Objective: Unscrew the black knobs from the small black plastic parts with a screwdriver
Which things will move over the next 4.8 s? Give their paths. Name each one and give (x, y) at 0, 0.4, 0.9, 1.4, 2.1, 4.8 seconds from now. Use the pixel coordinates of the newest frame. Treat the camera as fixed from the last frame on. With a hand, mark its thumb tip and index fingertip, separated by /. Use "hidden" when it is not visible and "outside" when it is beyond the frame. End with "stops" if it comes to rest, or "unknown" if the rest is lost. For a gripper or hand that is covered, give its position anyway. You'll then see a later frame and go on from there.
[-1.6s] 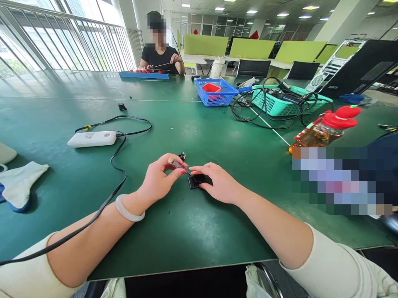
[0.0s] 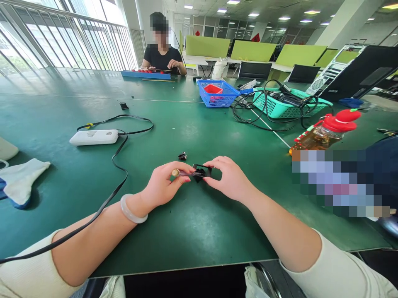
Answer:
small clear-handled screwdriver: (185, 174) (173, 159) (162, 153) (167, 158) (169, 160) (170, 161)
black rectangular plastic housing: (203, 171) (214, 164) (217, 164) (256, 182) (315, 211) hidden
left hand: (188, 174)/(188, 172) (175, 158)/(172, 157) (163, 151)/(161, 150) (169, 155)/(168, 155) (171, 157)/(171, 157) (174, 159)/(175, 159)
right hand: (205, 177)/(203, 167) (214, 166)/(212, 160) (174, 166)/(176, 151) (247, 185)/(244, 173) (307, 192)/(304, 189) unknown

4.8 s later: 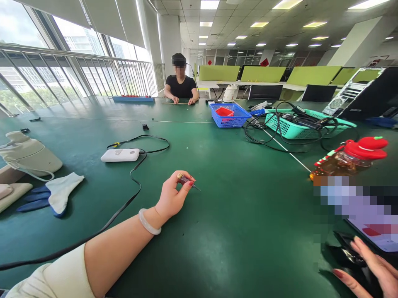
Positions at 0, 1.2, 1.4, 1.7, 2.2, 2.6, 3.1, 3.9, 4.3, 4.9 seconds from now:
small clear-handled screwdriver: (187, 181) (188, 182) (189, 182) (188, 182) (185, 178) (186, 177) (188, 178) (188, 173) (186, 173) (191, 174)
black rectangular plastic housing: (339, 258) (339, 258) (350, 258) (342, 256) (229, 204) (208, 194) (210, 190) stops
left hand: (191, 180)/(192, 180) (191, 180)/(192, 180) (191, 180)/(191, 180) (191, 180)/(192, 180) (187, 177)/(186, 175) (186, 174)/(184, 173) (186, 178)/(185, 174) (189, 169)/(185, 164) (184, 166)/(182, 165) (192, 171)/(187, 162)

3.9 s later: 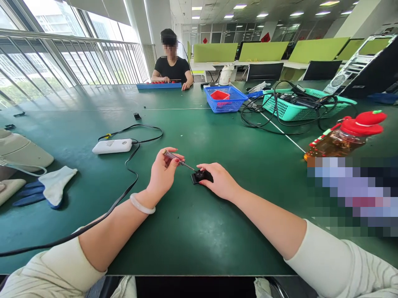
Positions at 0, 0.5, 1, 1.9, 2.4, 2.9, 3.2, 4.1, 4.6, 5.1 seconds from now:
left hand: (179, 156)/(176, 152) (176, 154)/(174, 153) (182, 158)/(178, 149) (177, 158)/(177, 158) (186, 165)/(185, 158) (181, 155)/(178, 157) (181, 154)/(176, 157) (184, 158)/(177, 157) (183, 158)/(177, 155) (178, 155)/(174, 158)

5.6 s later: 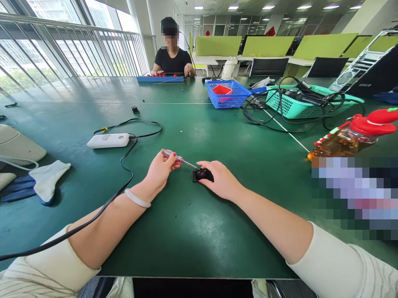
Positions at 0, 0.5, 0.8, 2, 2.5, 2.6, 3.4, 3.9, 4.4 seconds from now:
small clear-handled screwdriver: (180, 160) (180, 159) (174, 160) (178, 166) (180, 166) (181, 167) (186, 172) (180, 167) (181, 165)
small black block with metal contacts: (201, 172) (180, 202) stops
left hand: (179, 152)/(174, 155) (178, 150)/(173, 153) (172, 152)/(169, 152) (186, 164)/(178, 165) (184, 165)/(181, 166) (186, 167)/(184, 168) (194, 175)/(189, 173) (182, 167)/(182, 165) (187, 166)/(184, 166)
right hand: (201, 180)/(196, 165) (200, 180)/(195, 166) (200, 180)/(195, 167) (199, 182)/(194, 169) (199, 182)/(194, 170) (199, 182)/(194, 170) (196, 185)/(195, 173) (196, 186)/(194, 171) (202, 180)/(193, 170)

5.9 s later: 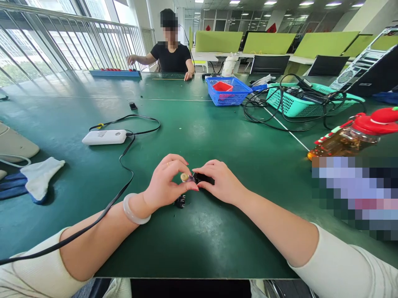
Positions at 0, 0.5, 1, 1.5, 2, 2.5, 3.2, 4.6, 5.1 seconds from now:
small clear-handled screwdriver: (188, 177) (177, 162) (184, 167) (186, 170) (180, 164) (190, 181) (184, 174) (178, 165) (179, 167)
black rectangular plastic housing: (203, 179) (202, 180) (201, 180) (202, 179) (200, 177) (204, 178) (202, 180) (224, 172) (219, 193)
left hand: (201, 186)/(187, 179) (180, 160)/(179, 159) (192, 168)/(186, 169) (194, 173)/(187, 170) (183, 163)/(181, 161) (199, 184)/(195, 178) (193, 181)/(190, 174) (182, 166)/(182, 165) (182, 169)/(182, 167)
right hand: (197, 184)/(191, 172) (207, 178)/(190, 166) (209, 178)/(189, 167) (201, 179)/(190, 170) (201, 177)/(195, 170) (194, 185)/(195, 173) (204, 181)/(193, 177) (206, 195)/(198, 172) (176, 216)/(174, 189)

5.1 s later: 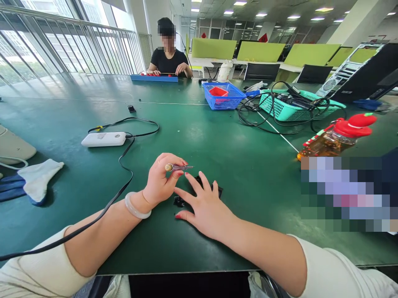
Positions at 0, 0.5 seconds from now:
right hand: (176, 215)/(173, 188) (237, 212)/(227, 202)

